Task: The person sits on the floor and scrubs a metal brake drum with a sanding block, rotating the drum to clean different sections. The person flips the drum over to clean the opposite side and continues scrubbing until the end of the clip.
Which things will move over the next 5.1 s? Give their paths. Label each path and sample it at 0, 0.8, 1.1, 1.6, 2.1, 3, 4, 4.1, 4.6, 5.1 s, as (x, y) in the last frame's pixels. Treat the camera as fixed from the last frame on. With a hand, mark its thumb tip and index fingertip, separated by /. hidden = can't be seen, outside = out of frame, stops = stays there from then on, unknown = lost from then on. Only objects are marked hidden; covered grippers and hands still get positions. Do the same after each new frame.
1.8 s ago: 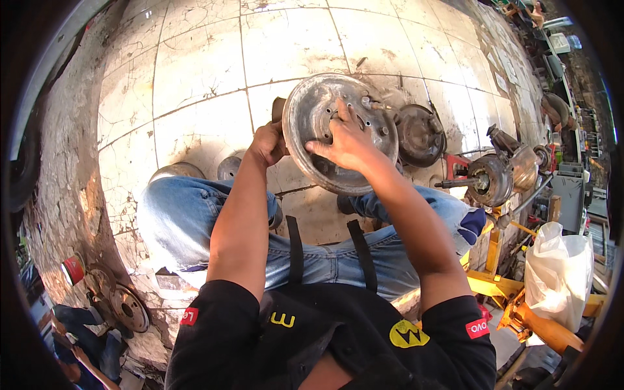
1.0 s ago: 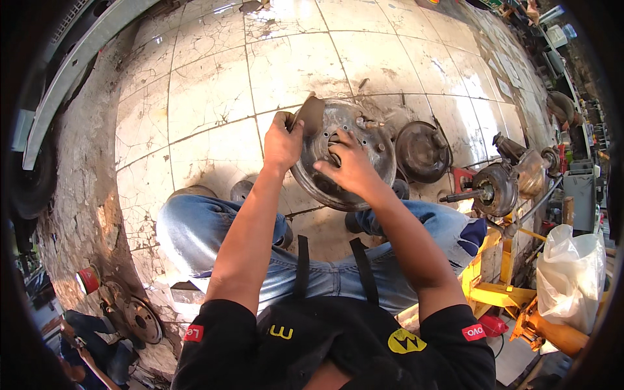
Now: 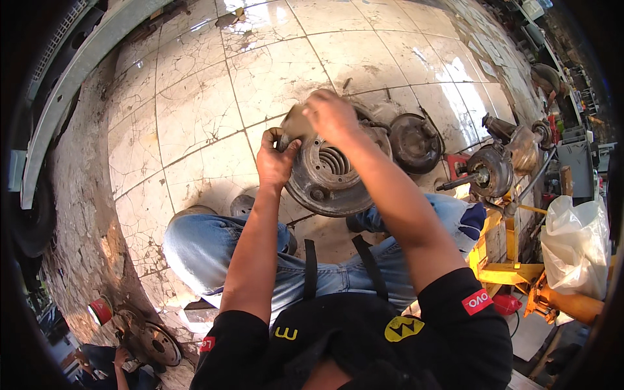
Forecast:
round silver metal brake drum plate: (334, 160) (331, 156) (333, 162) (338, 168) (339, 167) (345, 170) (342, 164) (340, 163) (336, 161) (336, 155)
brown piece of sandpaper: (295, 124) (383, 116) (379, 118) (383, 124) (384, 129) (306, 130) (327, 108) (305, 114) (312, 110) (360, 75)
left hand: (295, 140)/(284, 136) (287, 151)/(288, 150) (293, 165)/(293, 164) (299, 171)/(299, 170) (301, 171)/(300, 166) (313, 166)/(313, 160) (308, 162)/(308, 157) (306, 163)/(306, 157) (300, 156)/(301, 150) (297, 156)/(298, 149)
right hand: (310, 112)/(312, 103) (387, 119)/(386, 120) (384, 120)/(384, 119) (389, 126)/(386, 130) (388, 131)/(387, 136) (327, 142)/(308, 125) (338, 132)/(316, 104) (328, 143)/(306, 112) (314, 133)/(303, 109) (384, 80)/(382, 73)

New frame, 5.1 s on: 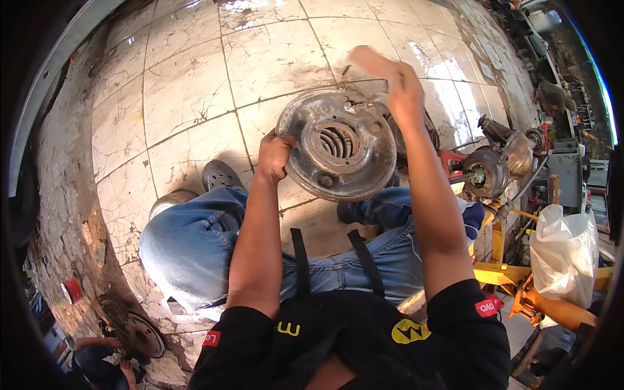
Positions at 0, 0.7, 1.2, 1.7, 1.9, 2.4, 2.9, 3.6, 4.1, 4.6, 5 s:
round silver metal brake drum plate: (336, 142) (334, 143) (322, 138) (341, 152) (337, 148) (322, 139) (318, 138) (323, 141) (323, 138) (327, 137) (329, 137)
brown piece of sandpaper: (371, 61) (395, 117) (384, 97) (400, 123) (398, 120) (387, 112) (379, 100) (388, 111) (376, 86) (310, 114) (307, 124)
left hand: (295, 141)/(295, 133) (254, 117)/(298, 125) (245, 130)/(283, 128) (304, 142)/(311, 145) (298, 146)/(303, 146) (277, 140)/(286, 139) (273, 151)/(277, 151) (275, 153)/(277, 153) (281, 149)/(283, 146) (288, 149)/(288, 138) (289, 148)/(289, 140)
right hand: (396, 70)/(393, 63) (400, 115)/(401, 110) (387, 95)/(390, 89) (411, 125)/(410, 118) (406, 122)/(404, 117) (395, 112)/(394, 107) (391, 101)/(390, 97) (396, 113)/(394, 108) (386, 117)/(384, 108) (302, 142)/(307, 114) (305, 143)/(310, 115)

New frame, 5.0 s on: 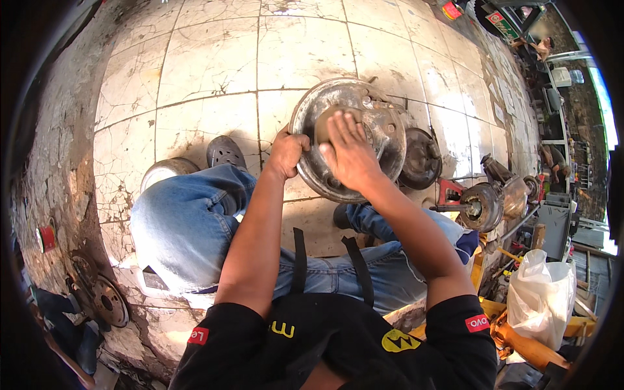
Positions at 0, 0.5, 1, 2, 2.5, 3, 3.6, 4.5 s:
brown piece of sandpaper: (331, 122) (329, 129) (343, 115) (355, 107) (337, 100) (338, 100) (327, 104) (339, 96)
right hand: (326, 139)/(336, 114) (322, 148)/(335, 119) (337, 129)/(351, 106) (351, 122)/(348, 108) (322, 115)/(342, 90) (324, 115)/(340, 91) (316, 118)/(332, 93) (326, 106)/(344, 86)

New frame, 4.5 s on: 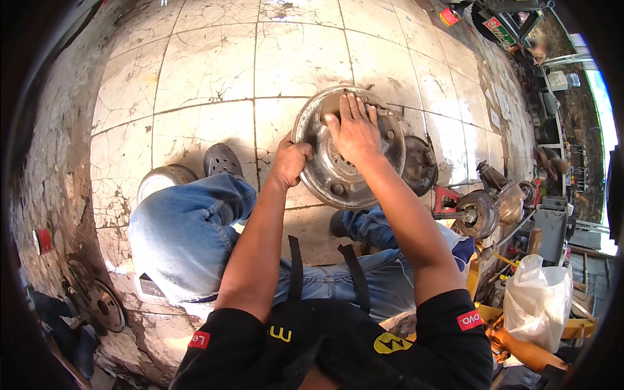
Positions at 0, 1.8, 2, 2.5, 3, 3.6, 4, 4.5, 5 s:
brown piece of sandpaper: (334, 105) (336, 104) (335, 107) (345, 85) (337, 84) (322, 88) (338, 86) (335, 89) (340, 88)
left hand: (310, 152)/(312, 135) (292, 119)/(306, 119) (291, 119)/(306, 118) (295, 118)/(305, 120) (290, 119)/(304, 120) (284, 120)/(301, 120) (288, 117)/(303, 118) (288, 113)/(305, 117) (291, 112)/(305, 118)
right hand: (322, 116)/(340, 95) (322, 115)/(329, 100) (323, 111)/(328, 99) (330, 105)/(341, 89) (322, 100)/(336, 82) (308, 108)/(326, 85) (319, 104)/(337, 83) stops

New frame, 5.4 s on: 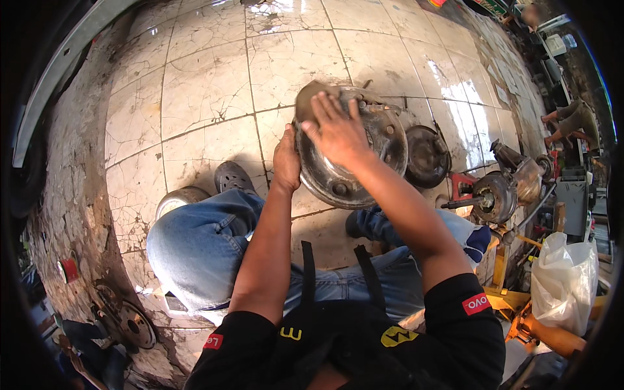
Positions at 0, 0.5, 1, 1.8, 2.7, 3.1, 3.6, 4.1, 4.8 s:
brown piece of sandpaper: (313, 99) (322, 95) (322, 93) (356, 81) (346, 82) (324, 88) (343, 85) stops
right hand: (308, 118)/(323, 94) (313, 121)/(329, 96) (309, 126)/(322, 100) (331, 91)/(342, 74) (332, 94)/(339, 79) (309, 108)/(311, 90) (326, 101)/(331, 83) (331, 102)/(333, 83) (337, 111)/(328, 85)

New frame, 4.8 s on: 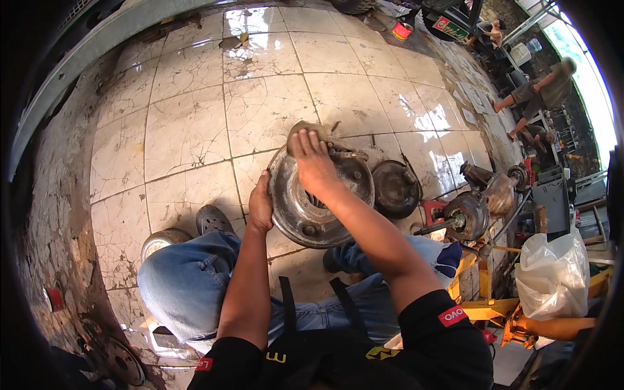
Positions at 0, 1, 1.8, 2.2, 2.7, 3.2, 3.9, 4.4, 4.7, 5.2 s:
brown piece of sandpaper: (305, 134) (310, 132) (312, 133) (307, 136) (314, 132) (305, 136) (298, 142) (292, 149) (292, 149) (300, 137)
right hand: (303, 156)/(294, 132) (324, 157)/(307, 126) (320, 158)/(308, 128) (315, 163)/(302, 133) (316, 160)/(302, 131) (313, 161)/(297, 134) (305, 160)/(295, 137) (296, 169)/(285, 142) (302, 167)/(286, 139) (306, 157)/(290, 130)

